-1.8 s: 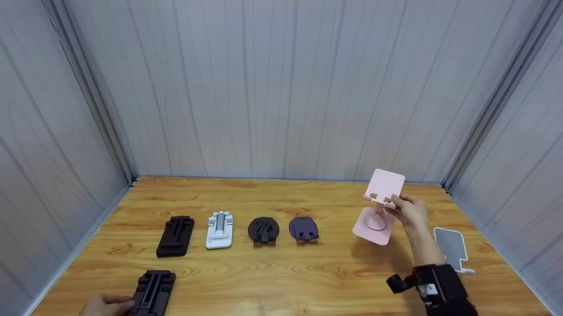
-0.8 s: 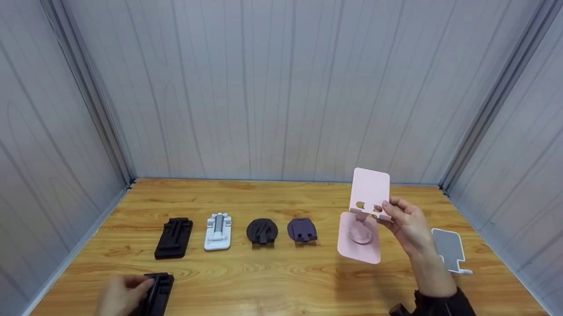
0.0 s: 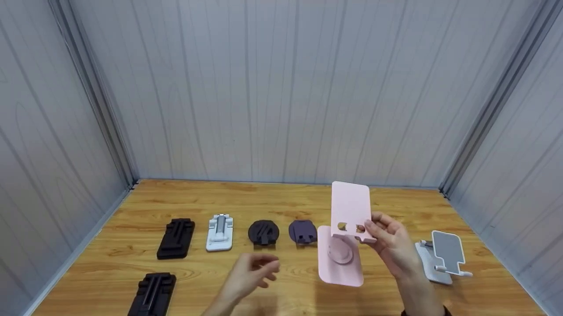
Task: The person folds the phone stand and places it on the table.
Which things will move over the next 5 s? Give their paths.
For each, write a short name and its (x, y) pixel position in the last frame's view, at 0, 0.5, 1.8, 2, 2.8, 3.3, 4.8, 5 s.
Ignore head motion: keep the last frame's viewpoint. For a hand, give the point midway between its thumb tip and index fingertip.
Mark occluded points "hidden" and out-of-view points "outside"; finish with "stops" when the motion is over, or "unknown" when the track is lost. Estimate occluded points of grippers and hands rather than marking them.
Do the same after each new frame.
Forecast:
pink phone stand: (346, 233) (336, 242) (329, 248) (328, 248) (323, 253) (320, 260) stops
left hand: (275, 260) (312, 260) (305, 263) (305, 263) (300, 262) stops
right hand: (361, 218) (351, 227) (342, 240) (341, 241) (334, 252) (330, 265) (336, 243) (334, 242)

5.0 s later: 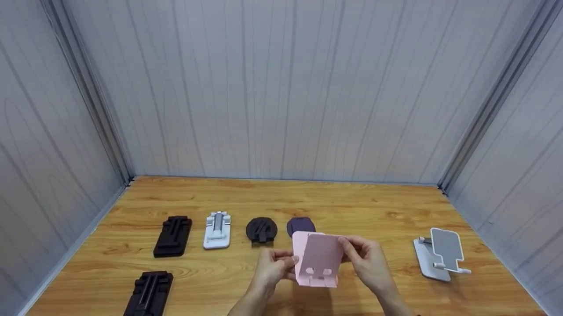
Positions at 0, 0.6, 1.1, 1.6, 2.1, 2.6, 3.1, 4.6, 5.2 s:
right hand: (333, 240) (331, 235) (329, 235) (326, 237) (326, 240) (325, 241) (326, 240) (320, 242) (322, 243)

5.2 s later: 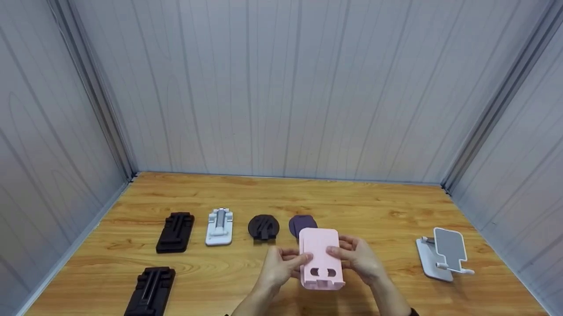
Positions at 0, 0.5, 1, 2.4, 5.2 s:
pink phone stand: (321, 258) (321, 259) (320, 257) (294, 260) hidden
left hand: (307, 253) (307, 253) (303, 247) (278, 252) unknown
right hand: (324, 241) (325, 240) (326, 240) (360, 222) unknown

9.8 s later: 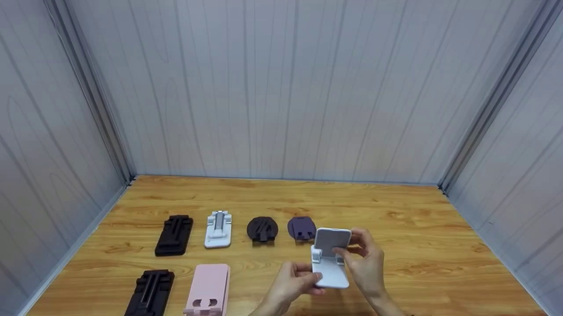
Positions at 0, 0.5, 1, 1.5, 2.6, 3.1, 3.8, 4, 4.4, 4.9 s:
left hand: (320, 273) (321, 274) (316, 269) (316, 269) (309, 265) (306, 258) (312, 257) (312, 257) (315, 260) (315, 265)
right hand: (336, 239) (337, 239) (340, 235) (340, 234) (333, 257) (332, 264) (334, 257) (339, 249) (337, 245) (333, 250)

